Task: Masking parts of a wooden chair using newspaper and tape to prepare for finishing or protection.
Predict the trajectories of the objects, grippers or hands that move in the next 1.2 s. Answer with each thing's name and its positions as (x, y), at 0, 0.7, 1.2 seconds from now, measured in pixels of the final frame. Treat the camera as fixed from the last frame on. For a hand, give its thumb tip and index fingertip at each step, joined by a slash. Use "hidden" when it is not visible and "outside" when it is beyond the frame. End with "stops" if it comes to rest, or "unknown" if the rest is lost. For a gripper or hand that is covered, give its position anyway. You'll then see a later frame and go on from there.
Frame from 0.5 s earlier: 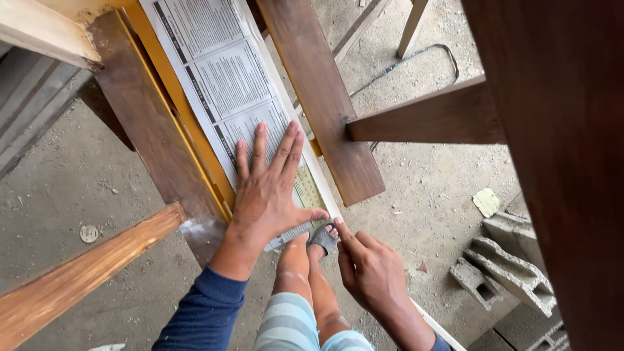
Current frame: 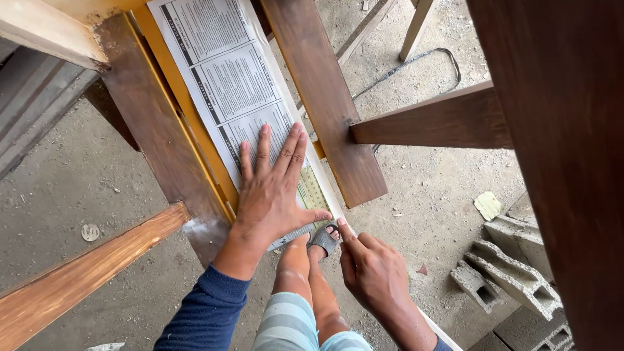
left hand: (329, 221)/(302, 131) (330, 218)/(307, 132) (344, 215)/(323, 162)
right hand: (343, 250)/(340, 221) (344, 244)/(340, 218) (348, 231)/(351, 219)

